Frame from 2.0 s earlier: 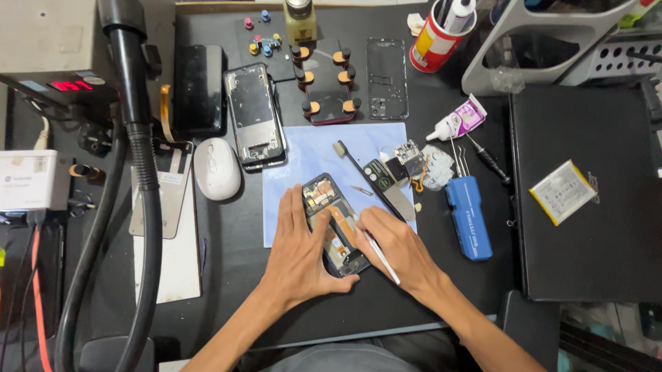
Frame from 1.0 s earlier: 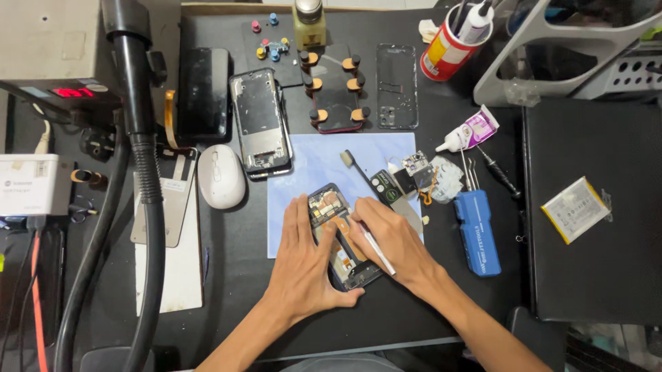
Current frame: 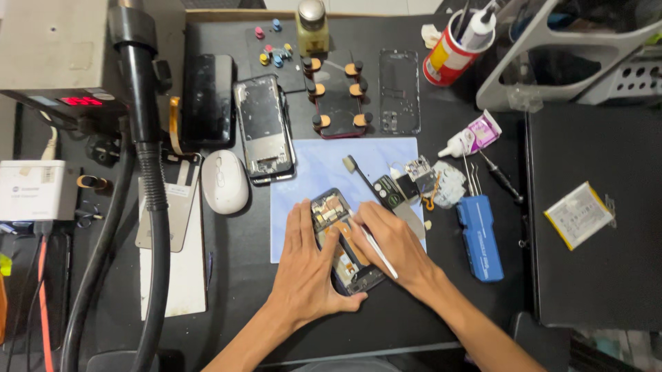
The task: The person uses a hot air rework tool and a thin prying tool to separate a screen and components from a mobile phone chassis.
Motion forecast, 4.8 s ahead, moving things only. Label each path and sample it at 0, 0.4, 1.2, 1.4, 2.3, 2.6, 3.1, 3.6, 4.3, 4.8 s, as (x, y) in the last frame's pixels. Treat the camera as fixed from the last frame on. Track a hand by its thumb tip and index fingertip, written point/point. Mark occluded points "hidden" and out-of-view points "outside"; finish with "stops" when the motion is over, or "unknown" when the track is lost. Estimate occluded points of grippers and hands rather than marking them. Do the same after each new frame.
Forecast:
silver precision prying knife: (376, 249) (379, 248) (380, 246) (379, 245) (392, 274) (396, 277) (388, 273) stops
right hand: (355, 228)/(363, 226) (355, 229)/(363, 225) (353, 223)/(363, 221) (353, 224)/(362, 221) (368, 249)/(375, 243) (370, 252)/(378, 246) (366, 251)/(373, 246) (365, 247)/(374, 243) stops

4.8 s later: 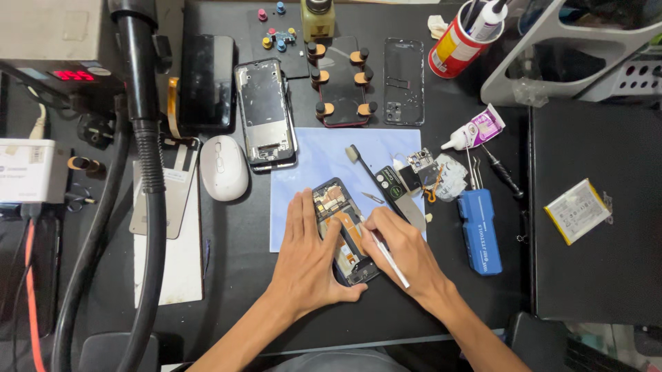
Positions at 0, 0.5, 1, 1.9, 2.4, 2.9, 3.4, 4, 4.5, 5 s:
opened blue smartphone: (346, 231) (345, 232) (349, 230) (353, 234) (352, 235) (352, 221) (354, 213) (346, 212) stops
silver precision prying knife: (389, 258) (390, 260) (422, 251) (406, 250) (409, 252) (421, 252) (417, 256) (402, 264) stops
left hand: (358, 287)/(335, 214) (361, 288)/(337, 216) (361, 291)/(341, 213) (358, 295)/(342, 222) (348, 300)/(342, 220) (309, 264)/(332, 194) (349, 253)/(327, 193) (340, 248)/(322, 191) (340, 246)/(322, 192) (345, 249)/(322, 192)
right hand: (364, 233)/(373, 228) (366, 236)/(375, 233) (399, 228)/(411, 222) (382, 234)/(389, 225) (383, 242)/(390, 235) (395, 240)/(401, 235) (393, 243)/(402, 235) (380, 249)/(388, 240) stops

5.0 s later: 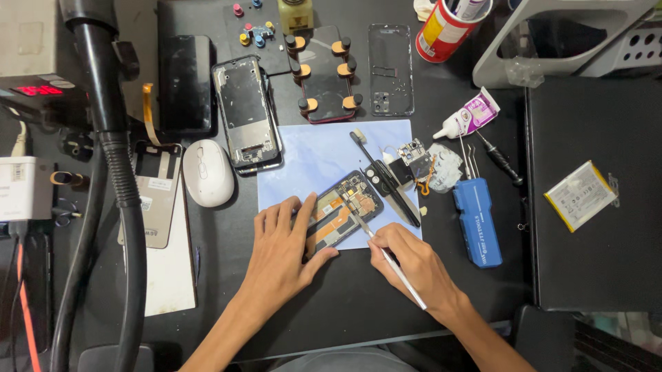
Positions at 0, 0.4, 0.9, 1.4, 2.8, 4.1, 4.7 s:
silver precision prying knife: (393, 265) (390, 264) (392, 270) (387, 262) (409, 256) (413, 252) (412, 251)
right hand: (373, 250)/(381, 243) (370, 249)/(377, 243) (373, 256)/(381, 249) (366, 246)/(371, 239) (383, 231)/(394, 224) (389, 231)/(400, 226) (389, 230)/(400, 227)

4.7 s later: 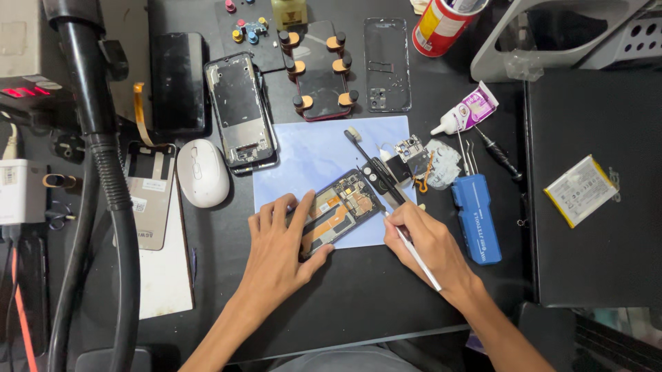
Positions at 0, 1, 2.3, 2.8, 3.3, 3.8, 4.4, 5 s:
silver precision prying knife: (411, 248) (400, 230) (396, 228) (424, 245) (422, 231) (408, 254) (384, 281) (384, 282)
left hand: (328, 251)/(309, 195) (328, 250)/(308, 193) (326, 251)/(310, 194) (327, 252)/(309, 195) (313, 248)/(309, 187) (308, 237)/(294, 173) (297, 231)/(299, 172) (290, 226)/(300, 173)
right hand: (387, 227)/(397, 224) (376, 209)/(384, 205) (371, 207)/(383, 205) (393, 233)/(401, 226) (393, 241)/(391, 234) (377, 252)/(383, 248) (357, 273)/(362, 265) (357, 275)/(364, 268)

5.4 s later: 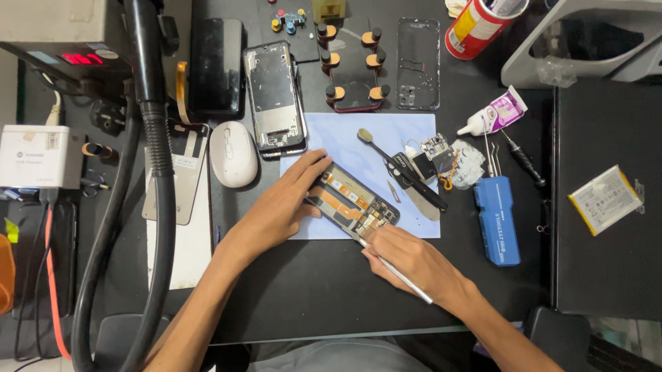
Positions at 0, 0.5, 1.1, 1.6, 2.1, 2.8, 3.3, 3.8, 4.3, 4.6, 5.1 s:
silver precision prying knife: (393, 269) (397, 274) (387, 265) (384, 265) (383, 265) (373, 253) (373, 254) (373, 256) (377, 256) (423, 237) (440, 226)
left hand: (313, 213)/(329, 160) (310, 213)/(327, 161) (313, 212)/(330, 160) (310, 213)/(325, 159) (300, 210)/(324, 158) (302, 205)/(320, 146) (299, 206)/(317, 147) (300, 207)/(316, 147) (297, 205)/(317, 148) (303, 210)/(316, 153) (319, 246)/(297, 176)
right hand: (368, 259)/(378, 254) (369, 263)/(380, 258) (362, 255)/(369, 249) (357, 253)/(368, 248) (357, 254)/(366, 248) (351, 244)/(355, 238) (349, 242)/(355, 236) (348, 246)/(355, 238) (350, 248)/(356, 242) (396, 216)/(404, 210) (416, 201)/(428, 197)

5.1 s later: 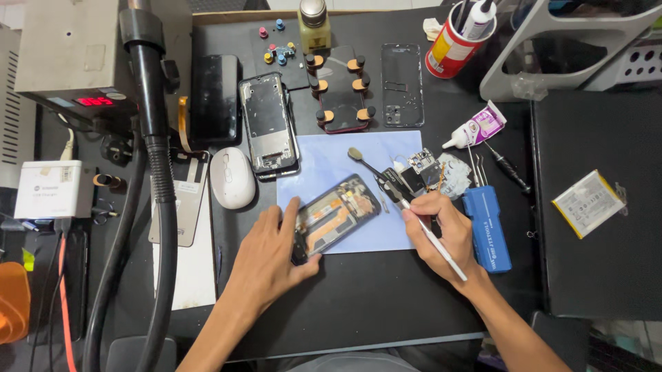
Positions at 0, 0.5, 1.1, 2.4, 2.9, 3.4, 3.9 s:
opened blue smartphone: (333, 217) (314, 202) (340, 208) (300, 188) (359, 226) (367, 231) (360, 225)
silver precision prying knife: (430, 237) (404, 258) (385, 267) (402, 253) (430, 234) (440, 230) (413, 266)
left hand: (318, 260)/(294, 195) (286, 212)/(317, 223) (295, 231)/(354, 234) (255, 222)/(335, 216) (314, 248)/(370, 268) (329, 255)/(381, 260) (370, 276)/(342, 240)
right hand: (407, 213)/(417, 209) (373, 254)/(383, 247) (347, 292)/(373, 255) (369, 243)/(392, 240) (370, 248)/(420, 220) (410, 210)/(437, 213) (374, 249)/(402, 249)

